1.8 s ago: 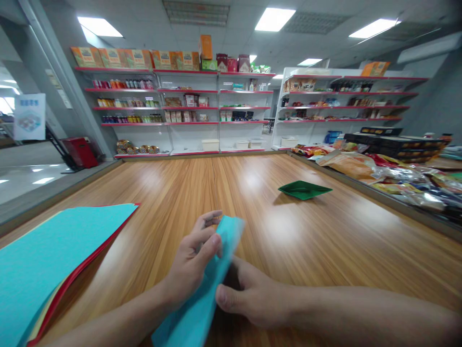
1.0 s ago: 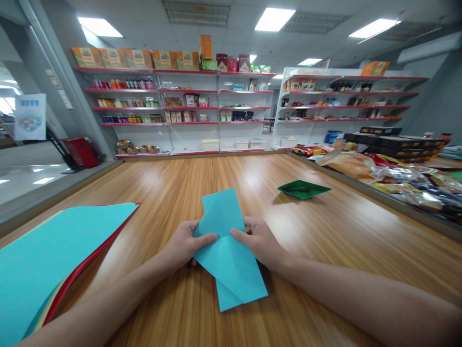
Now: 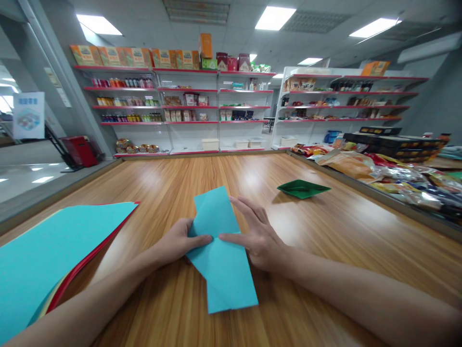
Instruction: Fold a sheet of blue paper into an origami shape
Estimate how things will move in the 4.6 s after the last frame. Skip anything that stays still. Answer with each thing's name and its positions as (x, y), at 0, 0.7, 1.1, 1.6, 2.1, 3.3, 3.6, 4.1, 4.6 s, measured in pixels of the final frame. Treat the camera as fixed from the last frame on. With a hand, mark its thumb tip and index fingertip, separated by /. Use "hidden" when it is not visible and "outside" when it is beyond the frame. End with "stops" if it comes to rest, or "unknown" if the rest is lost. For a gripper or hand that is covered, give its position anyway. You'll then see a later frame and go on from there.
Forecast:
folded light blue paper: (220, 249) (224, 226) (219, 225) (213, 230) (199, 261) (200, 261) (187, 275) (207, 281) (217, 281)
left hand: (212, 237)/(208, 233) (201, 265)/(227, 238) (200, 252)/(221, 241) (201, 247)/(195, 257) (212, 259)/(198, 267) (218, 246)/(211, 254) (224, 254)/(227, 261) (232, 247)/(233, 268) (232, 246)/(239, 261)
right hand: (237, 240)/(221, 238) (234, 242)/(228, 239) (231, 244)/(224, 240) (229, 238)/(227, 243) (230, 243)/(231, 247) (229, 224)/(228, 232) (229, 240)/(228, 249) (231, 236)/(233, 250) (236, 221)/(238, 245)

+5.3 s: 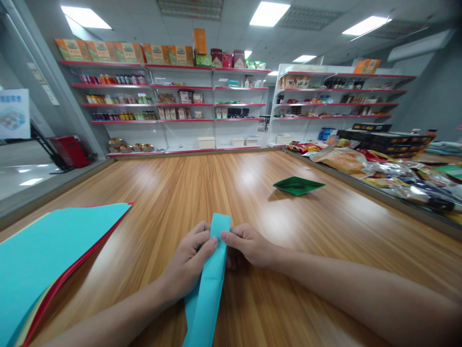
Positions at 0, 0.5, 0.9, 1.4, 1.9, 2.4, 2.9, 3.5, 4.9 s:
folded light blue paper: (209, 279) (207, 284) (208, 286) (206, 289) (206, 290) (205, 290) (206, 290) stops
left hand: (218, 238)/(228, 260) (221, 244)/(229, 261) (223, 247)/(227, 262) (224, 243)/(235, 262) (223, 239)/(239, 260) (224, 242)/(238, 263) (224, 242)/(234, 261) (225, 243)/(237, 261) (228, 246)/(230, 266)
right hand: (223, 233)/(228, 262) (228, 222)/(231, 250) (229, 224)/(232, 252) (221, 241)/(231, 264) (228, 227)/(234, 265) (227, 230)/(234, 263) (228, 222)/(236, 260) (238, 213)/(234, 257) (231, 223)/(237, 262)

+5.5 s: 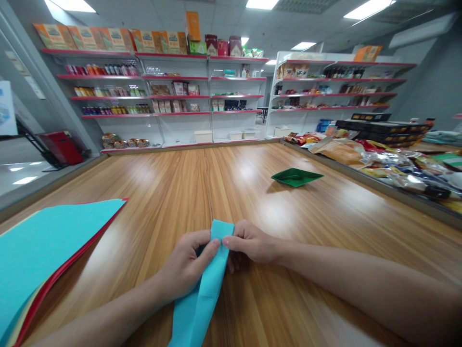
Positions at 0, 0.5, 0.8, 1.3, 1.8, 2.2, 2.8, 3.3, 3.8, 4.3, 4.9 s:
left hand: (225, 243)/(233, 267) (224, 240)/(235, 263) (222, 239)/(233, 261) (222, 240)/(235, 263) (223, 241)/(234, 264) (224, 241)/(231, 268) (222, 238)/(227, 265) (221, 238)/(229, 261) (221, 238)/(228, 262) (224, 241)/(235, 256) (221, 241)/(230, 257)
right hand: (223, 240)/(233, 269) (226, 221)/(233, 259) (225, 227)/(234, 264) (222, 234)/(235, 267) (223, 229)/(234, 265) (220, 234)/(236, 269) (219, 235)/(235, 270) (223, 225)/(233, 260) (219, 236)/(232, 267) (219, 231)/(233, 261) (218, 238)/(231, 267)

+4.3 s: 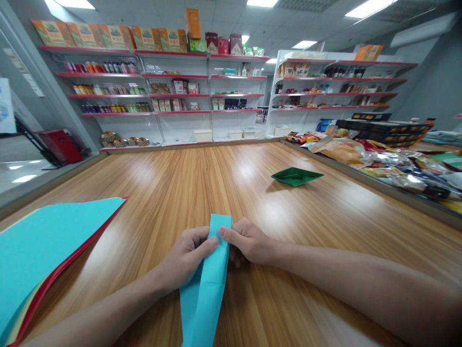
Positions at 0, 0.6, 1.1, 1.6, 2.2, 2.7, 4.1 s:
folded light blue paper: (209, 280) (207, 280) (209, 277) (209, 276) (209, 276) (210, 278) (212, 271)
left hand: (223, 240)/(235, 255) (221, 239)/(229, 255) (219, 238)/(220, 253) (216, 236)/(214, 252) (215, 236)/(214, 251) (217, 237)/(221, 253) (218, 234)/(214, 252)
right hand: (219, 229)/(233, 260) (217, 236)/(231, 266) (218, 238)/(231, 265) (216, 242)/(229, 274) (217, 241)/(231, 275) (219, 230)/(231, 259) (222, 231)/(233, 264)

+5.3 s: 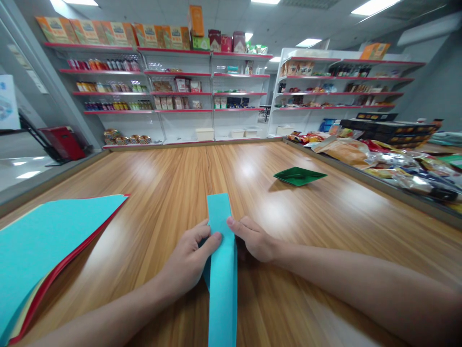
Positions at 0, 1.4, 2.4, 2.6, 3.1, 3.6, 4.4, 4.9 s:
folded light blue paper: (222, 262) (216, 262) (219, 259) (222, 257) (221, 253) (218, 245) (219, 247) (217, 243)
left hand: (225, 233)/(224, 252) (218, 231)/(214, 250) (215, 227)/(212, 246) (220, 231)/(216, 250) (216, 228)/(207, 250) (215, 225)/(208, 247) (215, 227)/(208, 250) (212, 224)/(204, 247)
right hand: (228, 217)/(241, 252) (220, 236)/(239, 259) (220, 235)/(240, 260) (223, 233)/(244, 256) (222, 232)/(241, 256) (226, 230)/(243, 259) (222, 241)/(242, 266) (220, 247)/(242, 269)

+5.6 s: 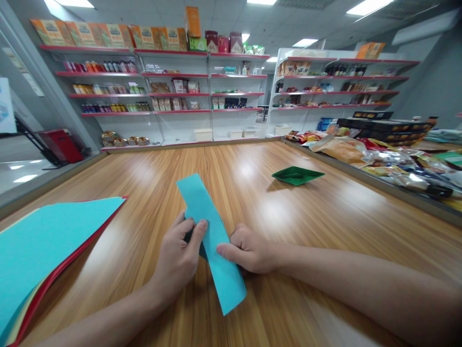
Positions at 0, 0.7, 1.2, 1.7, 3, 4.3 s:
folded light blue paper: (212, 240) (208, 232) (205, 229) (198, 221) (214, 259) (212, 273)
left hand: (205, 222)/(200, 244) (201, 217)/(192, 240) (197, 215)/(190, 238) (192, 213)/(184, 235) (214, 230)/(205, 259) (222, 229)/(218, 253)
right hand: (217, 249)/(245, 264) (217, 246)/(245, 256) (216, 253)/(247, 259) (218, 255)/(242, 269) (215, 260)/(236, 275) (224, 260)/(233, 280)

